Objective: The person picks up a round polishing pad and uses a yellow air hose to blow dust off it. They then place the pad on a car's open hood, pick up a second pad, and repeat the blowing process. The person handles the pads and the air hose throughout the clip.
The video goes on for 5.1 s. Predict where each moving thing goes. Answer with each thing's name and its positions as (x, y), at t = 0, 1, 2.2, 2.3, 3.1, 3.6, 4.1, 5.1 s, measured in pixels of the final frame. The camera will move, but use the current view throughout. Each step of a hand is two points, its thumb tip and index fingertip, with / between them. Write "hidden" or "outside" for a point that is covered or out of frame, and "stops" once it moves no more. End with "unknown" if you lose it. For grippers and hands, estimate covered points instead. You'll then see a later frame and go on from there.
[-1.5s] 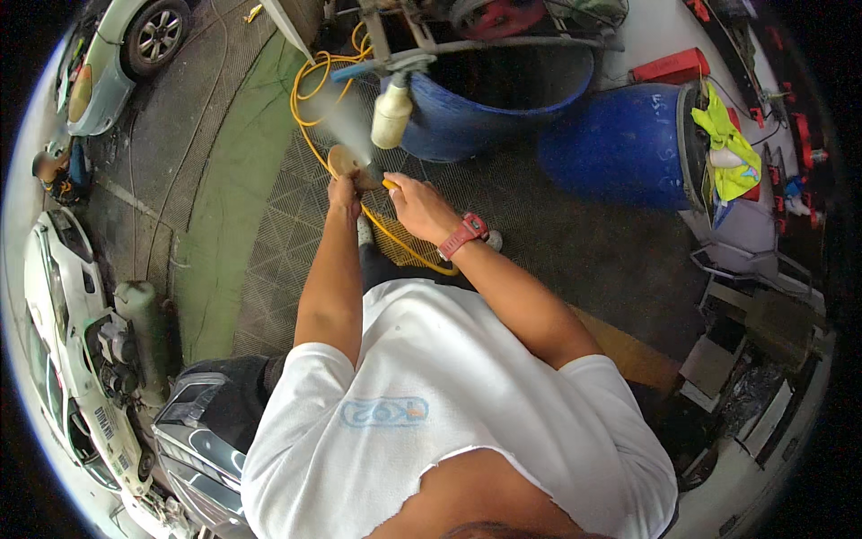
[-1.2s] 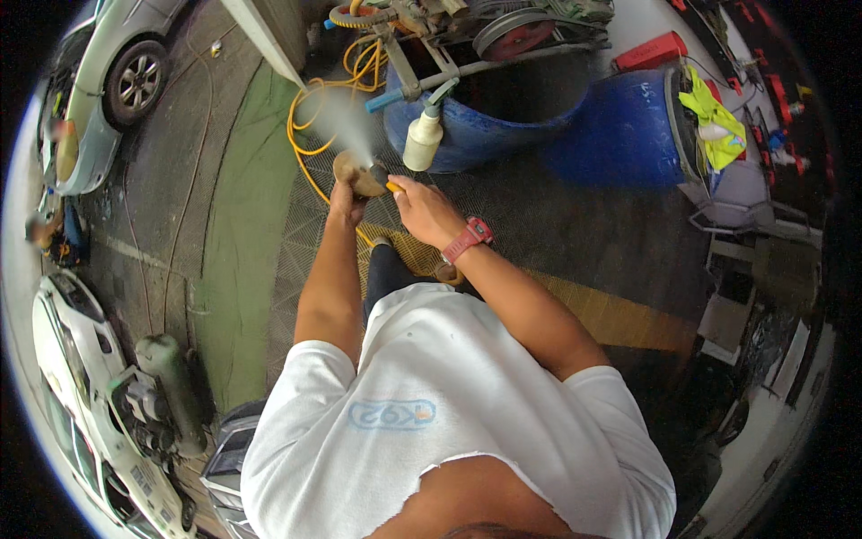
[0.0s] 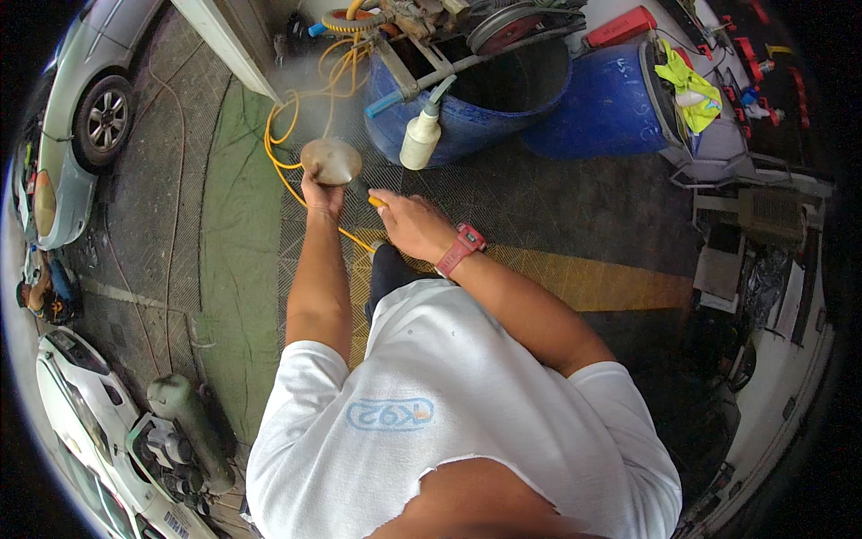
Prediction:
round orange polishing pad: (330, 160) (345, 164) (350, 168) (349, 172) (357, 180) (349, 171) (344, 164) (352, 172)
yellow hose with black spray nozzle: (370, 197) (389, 177) (389, 185) (386, 189) (380, 185) (391, 183) (370, 199) (366, 204)
left hand: (314, 163)/(323, 153) (340, 156)/(347, 152) (359, 173)/(354, 162) (359, 177)/(359, 168) (362, 189)/(362, 181) (325, 159)/(346, 159) (308, 161)/(337, 152) (322, 164)/(345, 157)
right hand: (384, 209)/(377, 193) (400, 188)/(394, 172) (402, 195)/(396, 180) (399, 198)/(392, 182) (394, 194)/(386, 180) (401, 190)/(394, 177) (384, 207)/(375, 192) (382, 215)/(373, 201)

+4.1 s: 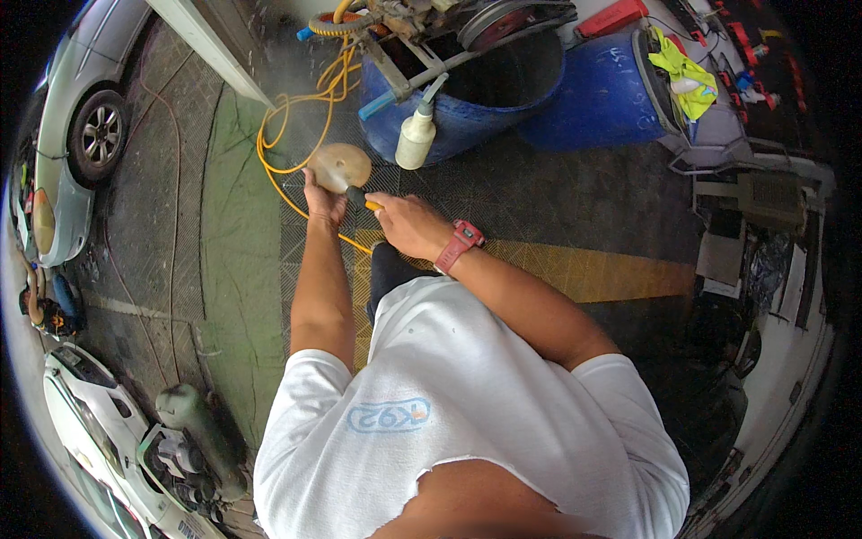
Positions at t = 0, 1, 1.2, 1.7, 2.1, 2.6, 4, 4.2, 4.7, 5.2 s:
round orange polishing pad: (339, 167) (348, 175) (352, 176) (357, 185) (346, 174) (354, 186) (334, 178) (350, 182) (355, 187) (342, 177)
yellow hose with black spray nozzle: (366, 202) (363, 208) (366, 187) (371, 182) (372, 207) (367, 195) (385, 205) (378, 199) (395, 191) (373, 216)
left hand: (304, 166)/(332, 155) (317, 169)/(340, 160) (326, 169)/(344, 163) (330, 173)/(349, 168) (316, 176)/(337, 164) (325, 173)/(350, 167) (304, 178)/(328, 163) (320, 175)/(344, 165) (330, 178)/(349, 168) (313, 176)/(331, 162)
right hand: (381, 210)/(372, 195) (380, 218)/(370, 204) (379, 197)/(372, 184) (384, 189)/(377, 177) (388, 215)/(378, 202) (383, 203)/(376, 189) (400, 213)/(391, 197) (393, 208)/(384, 195) (406, 197)/(399, 185) (390, 224)/(379, 210)

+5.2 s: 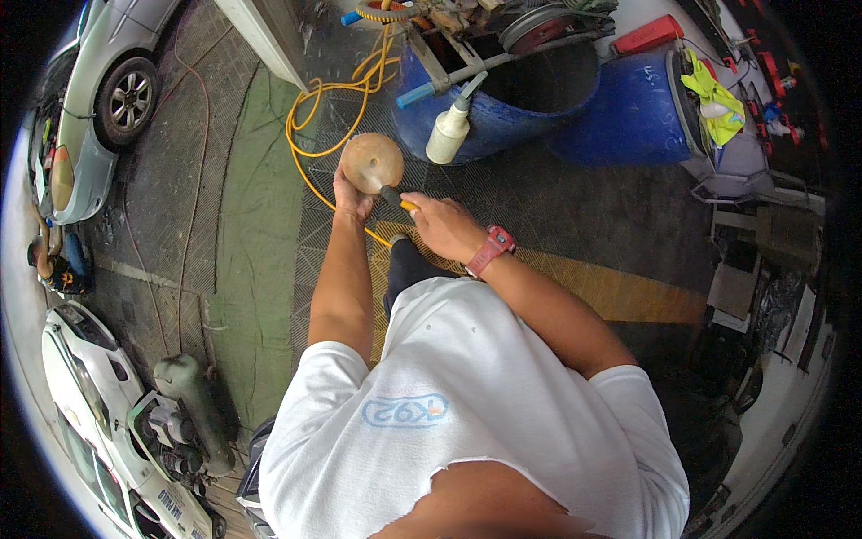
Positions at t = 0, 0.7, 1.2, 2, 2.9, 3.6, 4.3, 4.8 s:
round orange polishing pad: (372, 163) (386, 174) (382, 171) (381, 170) (373, 169) (381, 175) (383, 180) hidden
yellow hose with black spray nozzle: (401, 202) (394, 192) (398, 188) (400, 183) (422, 179) (425, 179) (423, 175) (402, 146)
left hand: (343, 159)/(362, 148) (360, 165)/(383, 162) (357, 163)/(379, 158) (355, 160)/(375, 156) (347, 161)/(367, 152) (354, 165)/(373, 157) (361, 165)/(381, 158) (430, 203)/(443, 199)
right hand: (418, 212)/(408, 198) (410, 203)/(400, 189) (414, 198)/(404, 185) (415, 195)/(406, 180) (434, 189)/(427, 176) (438, 186)/(430, 172) (432, 186)/(429, 171) (406, 171)/(406, 163)

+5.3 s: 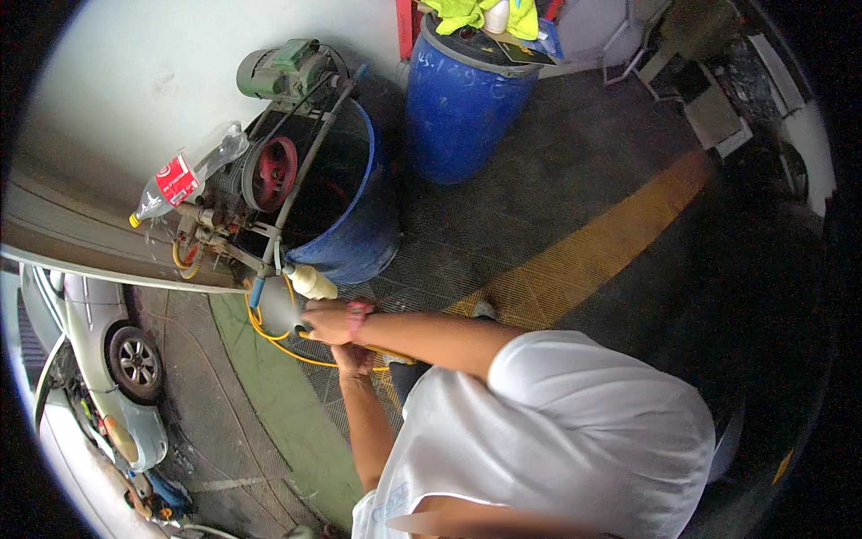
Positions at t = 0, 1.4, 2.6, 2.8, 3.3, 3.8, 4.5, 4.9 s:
round orange polishing pad: hidden (441, 333) (442, 289) (442, 291) (455, 284) (444, 259) (459, 237) (435, 257)
yellow hose with black spray nozzle: (303, 333) (402, 321) (395, 278) (394, 277) (405, 277) (402, 252) (418, 205) (434, 189)
small black power plug: hidden hidden (567, 6) (584, 30) hidden hidden hidden hidden
left hand: (332, 322)/(356, 308) (406, 304)/(434, 309) (405, 279)/(430, 280) (405, 277)/(430, 280) (419, 278)/(440, 272) (416, 246)/(426, 249) (465, 220)/(450, 218) (449, 252)/(427, 251)
right hand: (316, 332)/(310, 318) outside (560, 6)/(557, 7) (578, 29)/(577, 28) (586, 97)/(576, 103) (502, 166)/(497, 165) (432, 218)/(425, 210) (448, 198)/(447, 196)

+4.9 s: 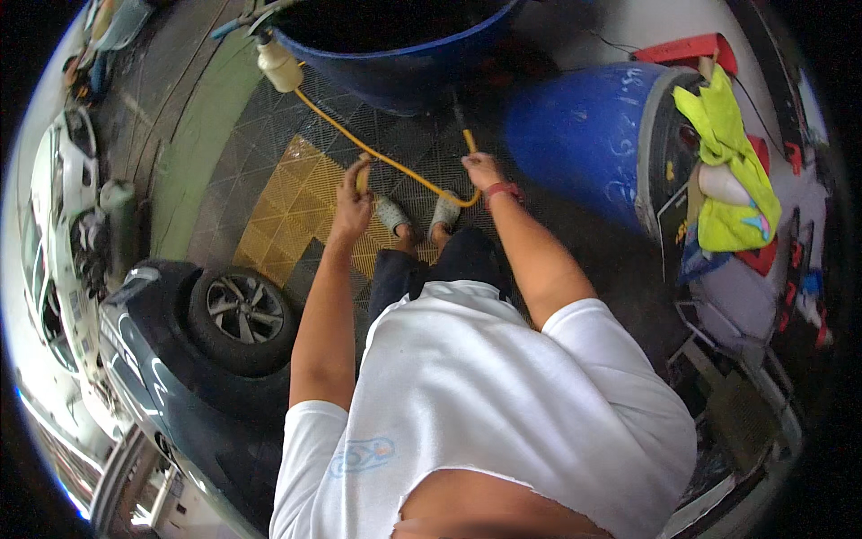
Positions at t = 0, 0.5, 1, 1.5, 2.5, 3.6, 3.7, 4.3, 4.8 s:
round orange polishing pad: (362, 175) (333, 157) (222, 204) (162, 241) (106, 164) (90, 169) (91, 160) (99, 100) (88, 78)
yellow hose with black spray nozzle: (467, 136) (303, 34) stops
left hand: (375, 188)/(368, 162) (320, 174)/(325, 159) (212, 219)/(219, 210) (146, 247)/(151, 242) (96, 161)/(101, 162) (79, 172)/(86, 165) (84, 168)/(91, 163) (91, 109)/(96, 104) (83, 84)/(92, 74)
right hand: (461, 157)/(467, 154) (347, 140)/(361, 133) (209, 190)/(232, 170) (158, 214)/(167, 216) (99, 157)/(107, 150) (86, 153)/(94, 150) (85, 142)/(93, 143) (100, 90)/(105, 89) (85, 86)/(90, 78)

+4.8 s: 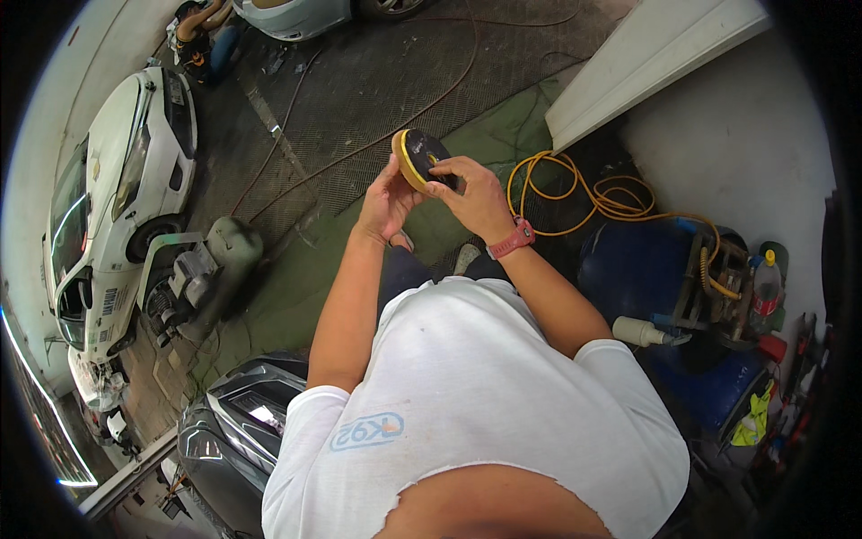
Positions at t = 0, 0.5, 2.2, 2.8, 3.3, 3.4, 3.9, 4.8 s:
round orange polishing pad: (422, 162) (367, 96) outside outside outside outside outside outside
left hand: (392, 155)/(419, 152) (356, 96)/(381, 94) outside outside outside outside outside outside
right hand: (431, 188)/(436, 172) (385, 106)/(387, 105) outside outside (408, 35)/(412, 44) (399, 31)/(402, 40) (359, 51)/(363, 61) (388, 20)/(397, 29)

